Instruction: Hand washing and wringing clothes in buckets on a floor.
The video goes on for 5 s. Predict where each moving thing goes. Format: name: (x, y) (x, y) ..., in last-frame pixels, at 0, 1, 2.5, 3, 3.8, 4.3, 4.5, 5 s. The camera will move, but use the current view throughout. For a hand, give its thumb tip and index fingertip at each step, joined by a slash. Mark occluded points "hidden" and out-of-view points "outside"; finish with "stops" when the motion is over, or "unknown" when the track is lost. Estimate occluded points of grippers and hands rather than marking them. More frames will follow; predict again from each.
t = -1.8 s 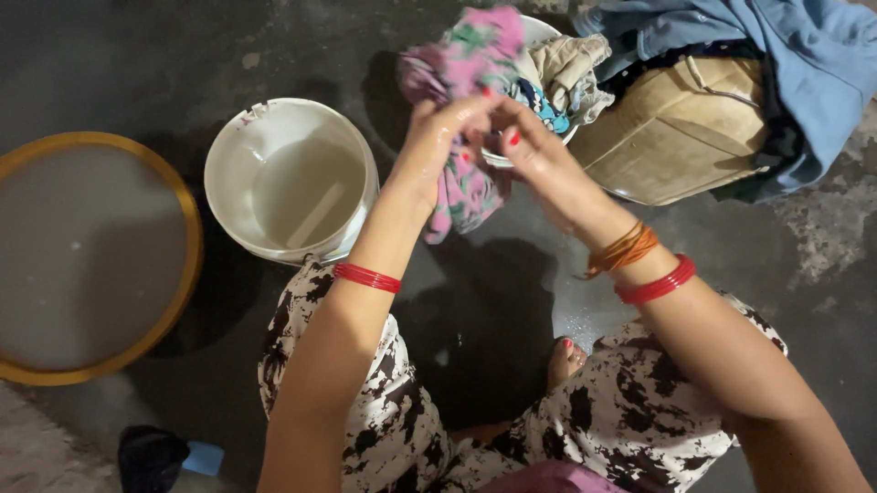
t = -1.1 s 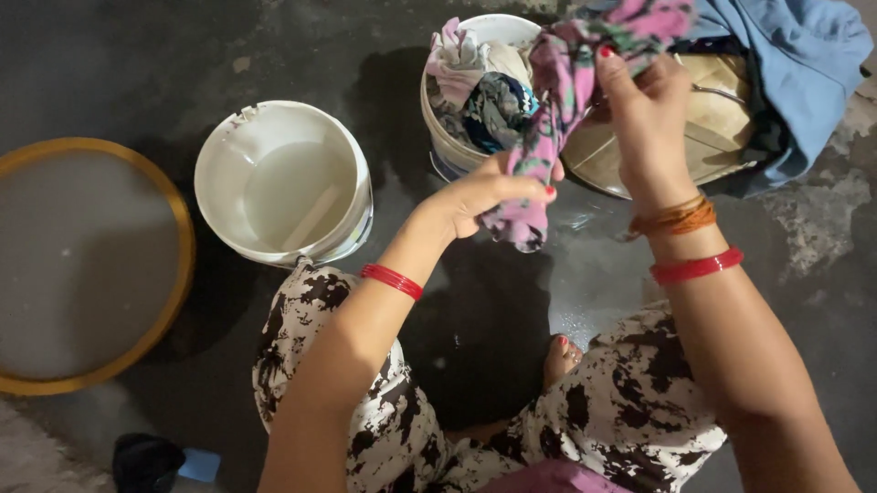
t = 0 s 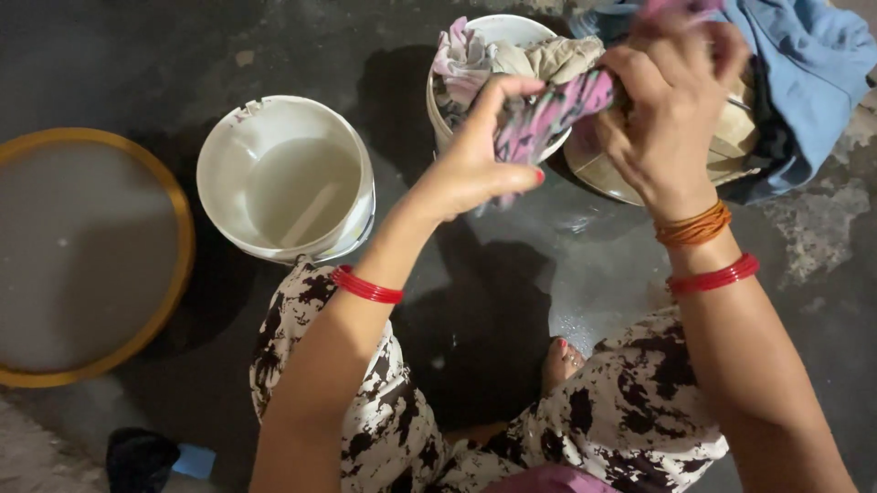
pink floral cloth: (575, 99) (483, 100) (543, 173) (535, 229) (523, 259) stops
left hand: (541, 187)/(545, 105) (462, 99)/(464, 71) (509, 205)/(531, 155) (487, 144)/(510, 112) (490, 164)/(511, 139) (492, 162)/(500, 149) (494, 162)/(494, 158) (495, 161)/(494, 158)
right hand: (604, 98)/(609, 64) (565, 88)/(538, 101) (546, 195)/(556, 151) (520, 179)/(522, 201) (529, 179)/(526, 229) stops

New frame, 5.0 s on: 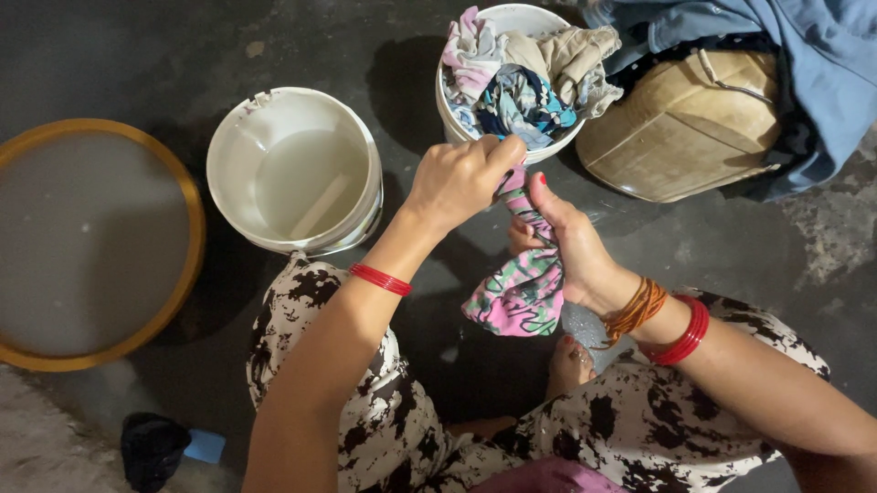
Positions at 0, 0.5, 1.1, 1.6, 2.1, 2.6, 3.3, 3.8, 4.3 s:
pink floral cloth: (528, 257) (527, 257) (526, 258) (526, 257) (524, 258) (517, 136) (526, 64) (534, 75) (534, 75)
left hand: (506, 154)/(504, 152) (504, 154)/(505, 150) (506, 153)/(505, 151) (505, 153)/(504, 151) (505, 154)/(504, 148) (493, 133)/(485, 82) (489, 97)/(472, 58) (529, 142)/(520, 91) (527, 144)/(529, 85)
right hand: (541, 175)/(531, 222) (541, 175)/(527, 220) (540, 174)/(529, 221) (539, 175)/(529, 223) (529, 180)/(511, 217) (538, 161)/(543, 126) (568, 115)/(555, 76) (554, 164)/(539, 97) (614, 113)/(610, 52)

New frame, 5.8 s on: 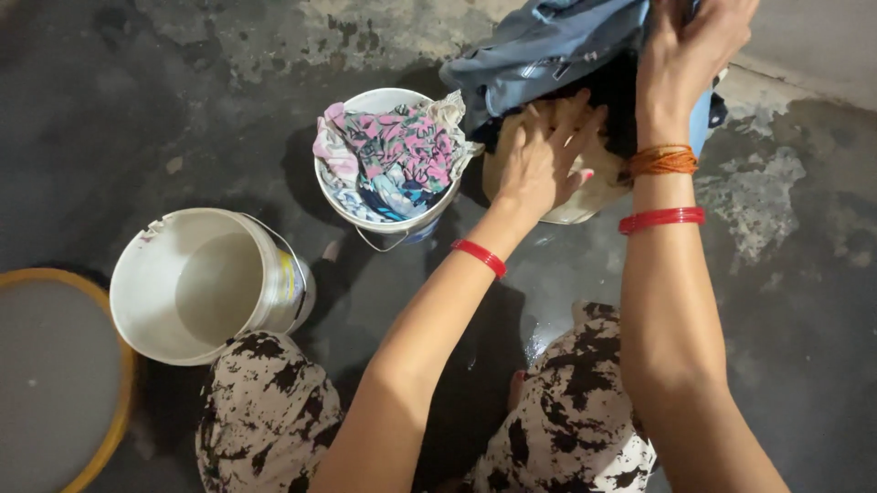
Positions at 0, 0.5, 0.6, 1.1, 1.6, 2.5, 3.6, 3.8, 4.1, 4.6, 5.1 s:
light blue garment: (589, 48) (572, 54) (561, 62) (524, 73) (426, 116) (281, 157) (260, 162) (275, 174) (325, 165) (317, 203) (337, 171)
left hand: (585, 170)/(600, 105) (605, 175)/(617, 100) (616, 177)/(624, 106) (617, 175)/(594, 148) (546, 145)/(541, 110) (325, 224)/(434, 256) (281, 168)/(292, 145) (296, 182)/(290, 158) (384, 188)/(359, 150) (416, 218)/(399, 190) (369, 211)/(417, 234)
right hand: outside outside outside/(785, 1) outside (391, 53)/(404, 39) (373, 29)/(393, 3) (447, 174)/(424, 165) (425, 115)/(421, 92) (390, 123)/(348, 28) (365, 226)/(336, 152) (390, 111)/(421, 79)

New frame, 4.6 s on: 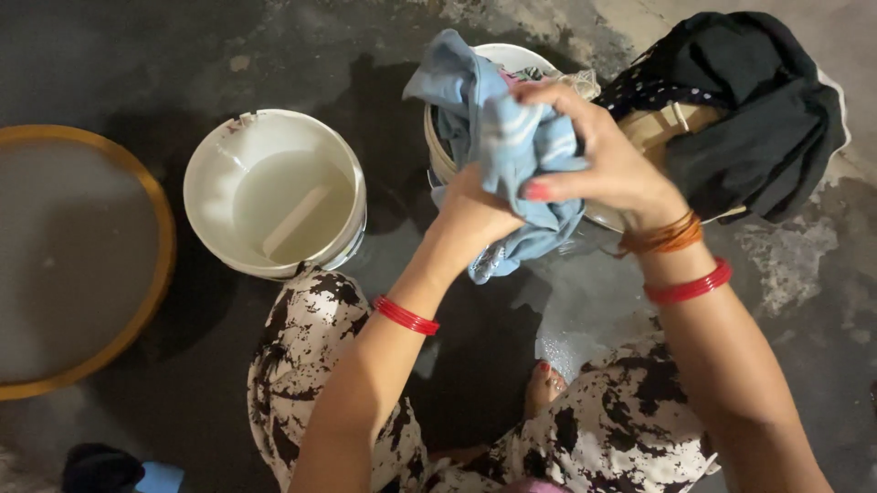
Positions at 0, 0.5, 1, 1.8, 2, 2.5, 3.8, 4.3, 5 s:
light blue garment: (510, 153) (577, 124) (586, 187) (657, 122) (645, 110) (598, 159) (721, 215) (530, 146) (508, 193)
left hand: (549, 197)/(534, 164) (529, 177)/(542, 213) (558, 181)/(594, 128) (741, 162)/(772, 117) (732, 197)/(728, 176) (646, 266)/(666, 198) (692, 351)/(701, 358) (456, 172)/(474, 125) (480, 101)/(487, 97)
right hand: (537, 191)/(522, 107) (620, 82)/(662, 60) (557, 298)/(627, 278) (820, 119)/(826, 65) (760, 114)/(724, 89) (675, 153)/(628, 142) (711, 172)/(783, 120) (581, 158)/(584, 106) (506, 222)/(496, 215)

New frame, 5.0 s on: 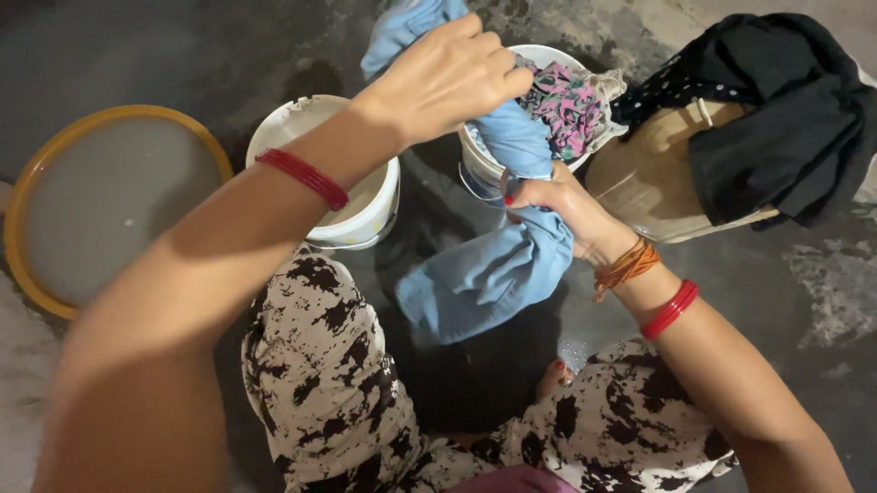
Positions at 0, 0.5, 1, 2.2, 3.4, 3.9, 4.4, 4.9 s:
light blue garment: (518, 171) (582, 135) (590, 110) (539, 152) (541, 155) (550, 174) (553, 141) (555, 142)
left hand: (494, 85)/(500, 81) (531, 77)/(546, 4) (562, 225)/(548, 161) (565, 221)/(577, 226) (520, 184)/(534, 188) (539, 215)/(547, 211) (514, 253)/(521, 264) (522, 250)/(540, 253)
right hand: (516, 199)/(507, 194) (600, 102)/(603, 109) (623, 38)/(617, 53) (502, 97)/(519, 70) (645, 170)/(638, 155) (621, 243)/(627, 233) (470, 252)/(499, 269) (462, 251)/(482, 267)

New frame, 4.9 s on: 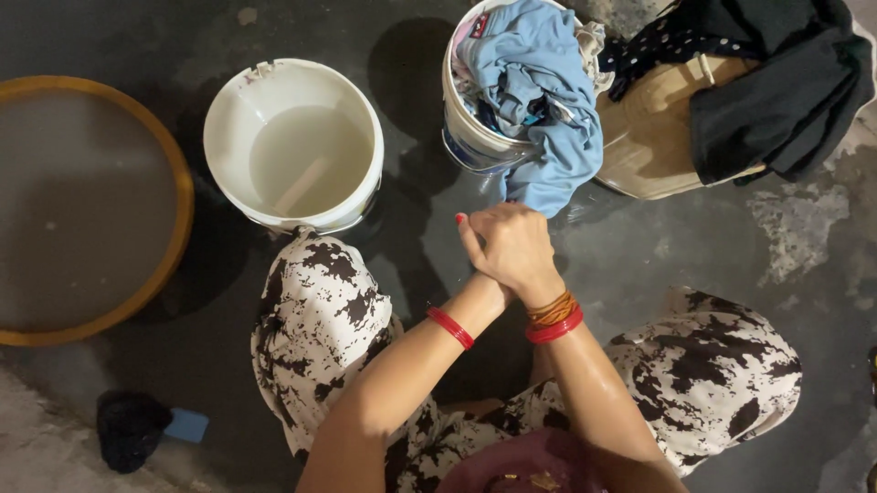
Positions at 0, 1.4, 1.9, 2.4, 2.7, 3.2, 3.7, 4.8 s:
light blue garment: (540, 103) (507, 51) (503, 53) (516, 72) (518, 66) (510, 71) (504, 79) (499, 91)
left hand: (506, 214)/(524, 215) (507, 88)/(519, 55) (470, 73)/(443, 22) (462, 95)/(460, 74) (476, 93)/(479, 96) (469, 105)/(471, 111) (541, 57)/(535, 37) (545, 82)/(545, 41)
right hand: (460, 219)/(480, 234) (532, 80)/(535, 31) (528, 82)/(544, 34) (539, 112)/(540, 82) (523, 124)/(545, 103) (506, 128)/(523, 111) (512, 132)/(514, 112) (540, 98)/(542, 71)

